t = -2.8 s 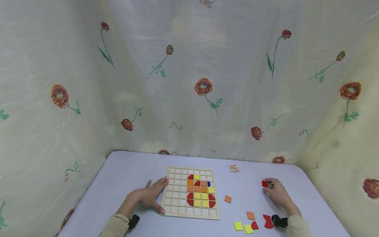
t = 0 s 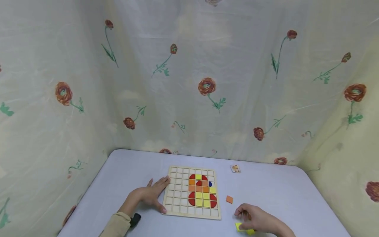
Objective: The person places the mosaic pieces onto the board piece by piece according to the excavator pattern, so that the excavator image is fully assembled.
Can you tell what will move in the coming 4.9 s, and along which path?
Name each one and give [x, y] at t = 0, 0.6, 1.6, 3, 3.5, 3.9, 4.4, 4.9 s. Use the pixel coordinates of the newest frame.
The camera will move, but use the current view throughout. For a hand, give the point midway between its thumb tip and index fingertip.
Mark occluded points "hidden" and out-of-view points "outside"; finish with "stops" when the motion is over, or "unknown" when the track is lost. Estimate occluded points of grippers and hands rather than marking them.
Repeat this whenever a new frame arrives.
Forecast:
yellow square tile: [239, 226] [238, 227] [186, 180] stops
orange square tile: [229, 199] [229, 199] [229, 199] hidden [229, 199] [214, 190] [182, 181] [179, 180]
right hand: [237, 213] [238, 220] [190, 177] [226, 191] [230, 195] [215, 185] [185, 177] [183, 176]

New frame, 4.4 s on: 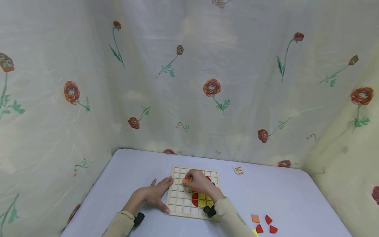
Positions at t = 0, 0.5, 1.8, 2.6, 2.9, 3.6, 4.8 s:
red quarter-circle tile: [268, 219] [268, 219] hidden [265, 214] [263, 215] [246, 201] [176, 180]
right hand: [189, 178] [186, 177] [248, 206] [261, 209] [262, 209] [246, 197] [181, 176]

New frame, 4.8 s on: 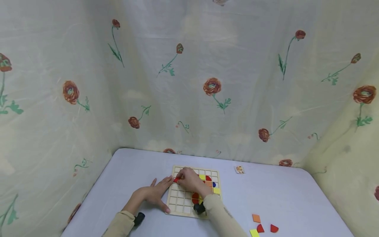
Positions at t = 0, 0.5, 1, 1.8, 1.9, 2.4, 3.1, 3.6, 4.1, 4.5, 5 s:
orange square tile: [256, 218] [256, 218] [256, 218] [256, 218] [256, 218] [256, 216] [206, 194] [176, 188] stops
right hand: [181, 176] [181, 177] [189, 178] [254, 213] [256, 214] [255, 211] [207, 190] [180, 184] [178, 181] [181, 180] [211, 203]

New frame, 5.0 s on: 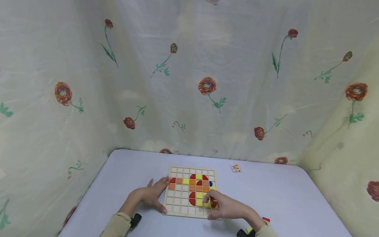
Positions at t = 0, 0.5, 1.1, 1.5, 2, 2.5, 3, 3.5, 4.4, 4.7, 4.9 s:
yellow square tile: [249, 229] [249, 229] [243, 224] [206, 207] [173, 193] stops
red quarter-circle tile: [256, 225] [256, 225] [256, 225] [256, 225] [256, 225] [256, 225] [256, 225] [256, 225] [254, 221] [241, 215] [218, 210]
right hand: [208, 203] [249, 223] [242, 219] [208, 203] [178, 190] [176, 187] [177, 188] [211, 203] [253, 216] [240, 210] [218, 205]

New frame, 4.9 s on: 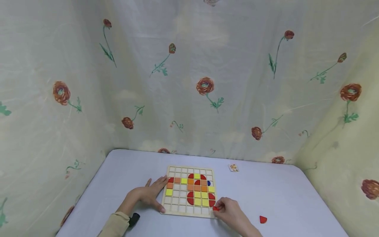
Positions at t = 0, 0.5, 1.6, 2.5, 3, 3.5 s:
red quarter-circle tile: [216, 209] [169, 200] stops
red quarter-circle tile: [263, 219] [263, 219] [263, 219] [262, 219] [255, 215] [200, 203]
right hand: [216, 204] [173, 196] [173, 193] [257, 215] [252, 211] [200, 200]

